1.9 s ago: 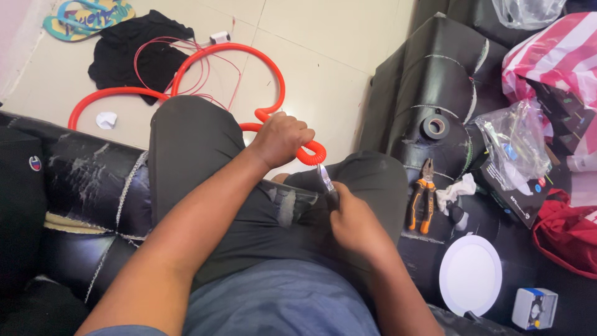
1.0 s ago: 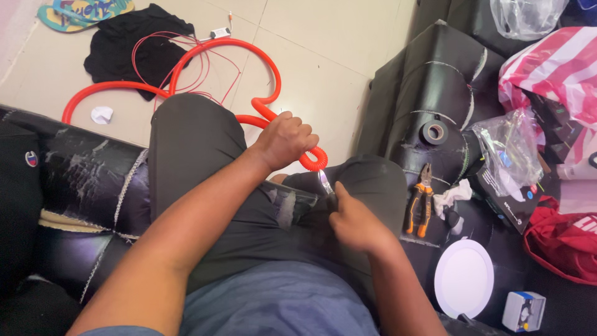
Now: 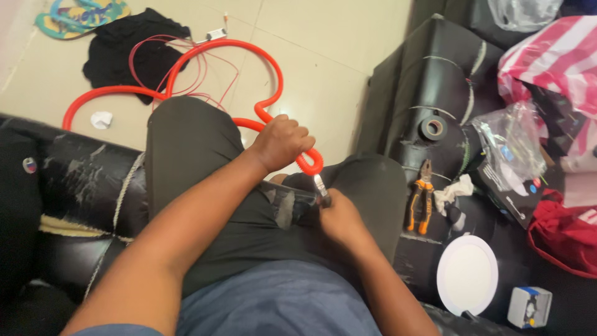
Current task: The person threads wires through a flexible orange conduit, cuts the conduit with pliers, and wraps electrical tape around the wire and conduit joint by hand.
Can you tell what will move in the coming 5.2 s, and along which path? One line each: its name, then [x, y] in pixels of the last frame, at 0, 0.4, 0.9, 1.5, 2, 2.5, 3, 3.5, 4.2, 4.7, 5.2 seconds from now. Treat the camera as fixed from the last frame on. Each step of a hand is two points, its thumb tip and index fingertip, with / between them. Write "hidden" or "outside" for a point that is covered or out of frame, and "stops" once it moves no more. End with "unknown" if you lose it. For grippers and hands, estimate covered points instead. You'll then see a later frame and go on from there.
orange corrugated conduit: [312, 167] [310, 158] [307, 144] [312, 157] [312, 161] [307, 143] [309, 145] [323, 170] [346, 260] [347, 265] [344, 292]
black-handled cutting pliers: [323, 192] [324, 185] [325, 178] [327, 185] [324, 189] [317, 171] [320, 170] [331, 199] [340, 265] [336, 272] [338, 279]
left hand: [302, 142]/[297, 147] [296, 167]/[303, 165] [302, 154]/[304, 154] [292, 152]/[298, 150] [296, 143]/[295, 145] [288, 137]/[293, 135] [302, 168]/[309, 160] [324, 186]/[321, 160] [334, 271]/[343, 249] [334, 275]/[343, 257] [328, 292]/[351, 290]
right hand: [324, 205]/[319, 201] [325, 202]/[322, 193] [331, 201]/[324, 175] [334, 209]/[323, 174] [325, 208]/[321, 205] [306, 191]/[318, 193] [304, 185]/[314, 186] [317, 230]/[310, 213] [334, 292]/[330, 272] [333, 304]/[330, 277] [329, 311]/[331, 290]

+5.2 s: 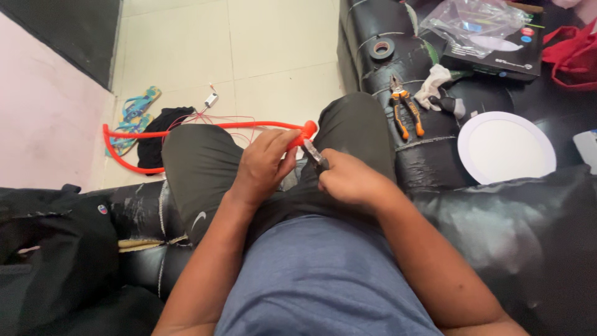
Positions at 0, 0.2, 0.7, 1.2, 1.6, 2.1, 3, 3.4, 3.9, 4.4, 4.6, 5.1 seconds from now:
black-handled cutting pliers: [317, 157] [315, 160] [316, 165] [313, 163] [312, 167] [310, 167] [309, 169] [311, 168] [312, 165] [311, 166] [312, 164] [310, 158]
left hand: [293, 150]/[295, 130] [294, 150]/[291, 130] [299, 151]/[292, 144] [284, 134]/[281, 151] [279, 130]/[281, 148] [278, 133]/[279, 152] [278, 134]/[280, 152] [282, 138]/[283, 153] [280, 134]/[282, 154] [279, 134]/[284, 156] stops
right hand: [323, 181]/[323, 172] [316, 186]/[314, 184] [306, 189]/[323, 185] [322, 179]/[316, 180] [314, 190]/[306, 182] [316, 187]/[310, 183] [313, 192]/[305, 187] [319, 186]/[317, 183] [305, 185]/[320, 182] [308, 176]/[317, 177] [308, 177]/[320, 177] [309, 167]/[319, 167]

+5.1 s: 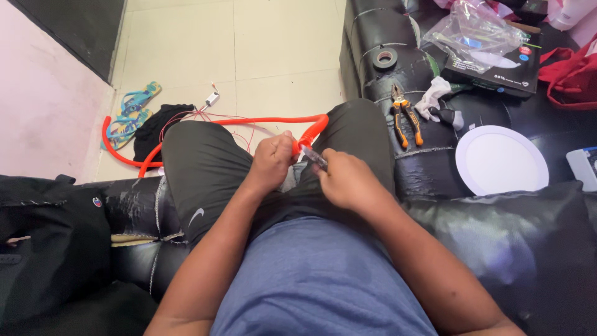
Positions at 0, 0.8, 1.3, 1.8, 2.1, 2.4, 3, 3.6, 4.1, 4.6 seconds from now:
right hand: [316, 169]/[326, 169] [308, 169]/[323, 177] [308, 161]/[325, 164] [307, 173]/[318, 165] [321, 173]/[316, 161] [324, 171]/[320, 153] [318, 181]/[310, 170] [316, 166]/[323, 162] [324, 169]/[318, 154] [312, 173]/[324, 165]

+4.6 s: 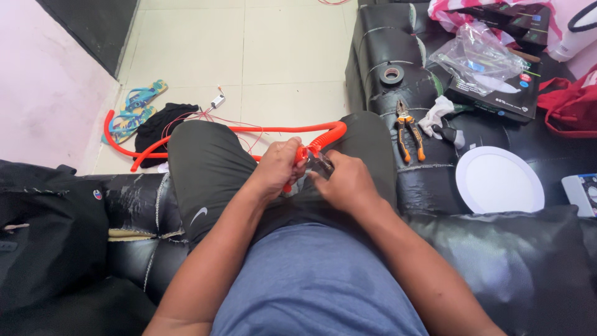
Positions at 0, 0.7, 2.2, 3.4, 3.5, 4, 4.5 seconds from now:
orange corrugated conduit: [302, 152] [300, 150] [290, 108] [276, 116] [277, 117] [277, 154] [273, 117]
black-handled cutting pliers: [322, 163] [319, 158] [313, 120] [298, 116] [297, 118] [300, 135] [324, 129]
left hand: [297, 137]/[297, 165] [294, 134]/[295, 161] [292, 100]/[288, 112] [278, 110]/[274, 118] [279, 111]/[275, 119] [279, 119]/[278, 127] [248, 84]/[254, 86]
right hand: [315, 176]/[327, 168] [328, 176]/[328, 164] [319, 130]/[306, 117] [304, 119]/[291, 105] [304, 121]/[293, 109] [292, 140]/[302, 139] [312, 120]/[312, 126]

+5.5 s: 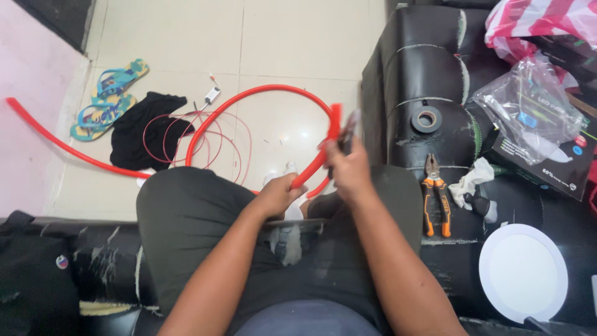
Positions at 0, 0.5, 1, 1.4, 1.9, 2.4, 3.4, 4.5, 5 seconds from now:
orange corrugated conduit: [300, 181] [302, 154] [334, 154] [305, 139] [331, 134] [305, 124] [262, 101] [276, 145] [289, 149]
orange corrugated conduit: [275, 88] [275, 88] [275, 88] [275, 88] [275, 88] [275, 88] [275, 88] [275, 88] [266, 51]
black-handled cutting pliers: [346, 138] [442, 123] [428, 138] stops
left hand: [305, 191]/[300, 189] [306, 160]/[301, 148] [329, 161]/[339, 138] [248, 159]/[254, 154] [280, 157]/[283, 153] [291, 149]/[292, 135] [205, 155]/[205, 155] [206, 142]/[193, 120] [229, 141]/[220, 137]
right hand: [324, 140]/[326, 137] [419, 131]/[440, 119] [338, 140]/[344, 127] [452, 67]/[452, 68] [356, 99]/[366, 70] [298, 116]/[297, 85] [269, 117]/[255, 106] [277, 162]/[272, 159] [280, 171]/[281, 158]

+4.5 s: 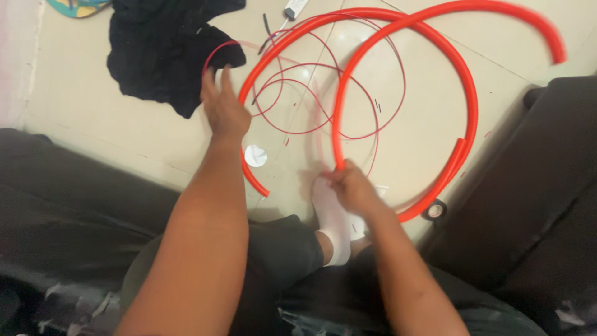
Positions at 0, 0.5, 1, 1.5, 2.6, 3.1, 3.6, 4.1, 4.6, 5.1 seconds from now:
orange corrugated conduit: [339, 154] [356, 170] [408, 152] [479, 147] [411, 162] [406, 155] [393, 154] [398, 146] [536, 216] [537, 300]
orange corrugated conduit: [382, 14] [399, 28] [415, 46] outside outside [34, 29] stops
red wires with LED driver: [312, 89] [312, 89] [312, 89] [312, 89] [312, 89] [312, 89] [312, 89] [320, 107] [401, 150] [377, 178]
left hand: [238, 109]/[225, 70] [271, 110]/[259, 97] [273, 115]/[281, 105] [63, 28]/[27, 2] [111, 80]/[108, 82] [264, 126]/[241, 123] [287, 142]/[277, 126] [325, 129]/[333, 112] [270, 59]/[295, 53] outside
right hand: [332, 182]/[326, 172] [334, 203]/[340, 179] [372, 176]/[386, 156] [444, 179]/[447, 147] [398, 194]/[390, 170] [383, 188]/[382, 163] [377, 189]/[372, 168] [361, 186]/[375, 152] [458, 233]/[454, 235] [478, 302]/[468, 302]

